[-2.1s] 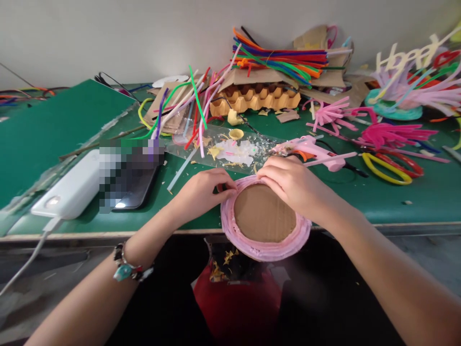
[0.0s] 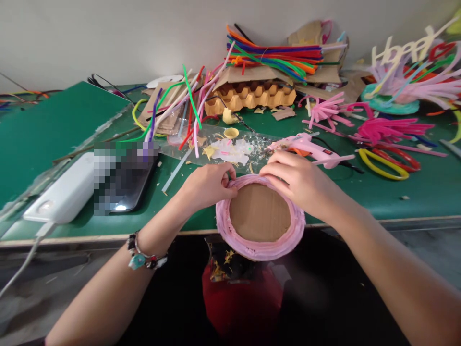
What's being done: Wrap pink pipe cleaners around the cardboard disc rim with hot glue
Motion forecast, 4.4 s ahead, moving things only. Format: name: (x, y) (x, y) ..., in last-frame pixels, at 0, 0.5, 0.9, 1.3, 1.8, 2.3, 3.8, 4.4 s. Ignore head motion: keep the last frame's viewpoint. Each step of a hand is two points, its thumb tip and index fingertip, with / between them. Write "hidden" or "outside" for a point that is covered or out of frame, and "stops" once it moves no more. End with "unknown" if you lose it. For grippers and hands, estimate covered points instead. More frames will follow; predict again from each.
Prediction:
light pink pipe cleaner: (317, 162) (316, 167) (315, 168) (314, 167) (313, 167) (313, 168) (342, 179) hidden
left hand: (231, 191)/(232, 183) (231, 190)/(231, 184) (232, 190)/(231, 184) (234, 184)/(236, 183) (241, 181)/(244, 186) (242, 181)/(243, 184) (245, 185)/(246, 179) (248, 185)/(242, 180)
right hand: (266, 174)/(260, 181) (265, 177)/(261, 186) (264, 180)/(261, 188) (264, 180)/(262, 190) (262, 179)/(260, 188) (262, 179)/(259, 188) (272, 186)/(264, 191) (275, 186)/(269, 191)

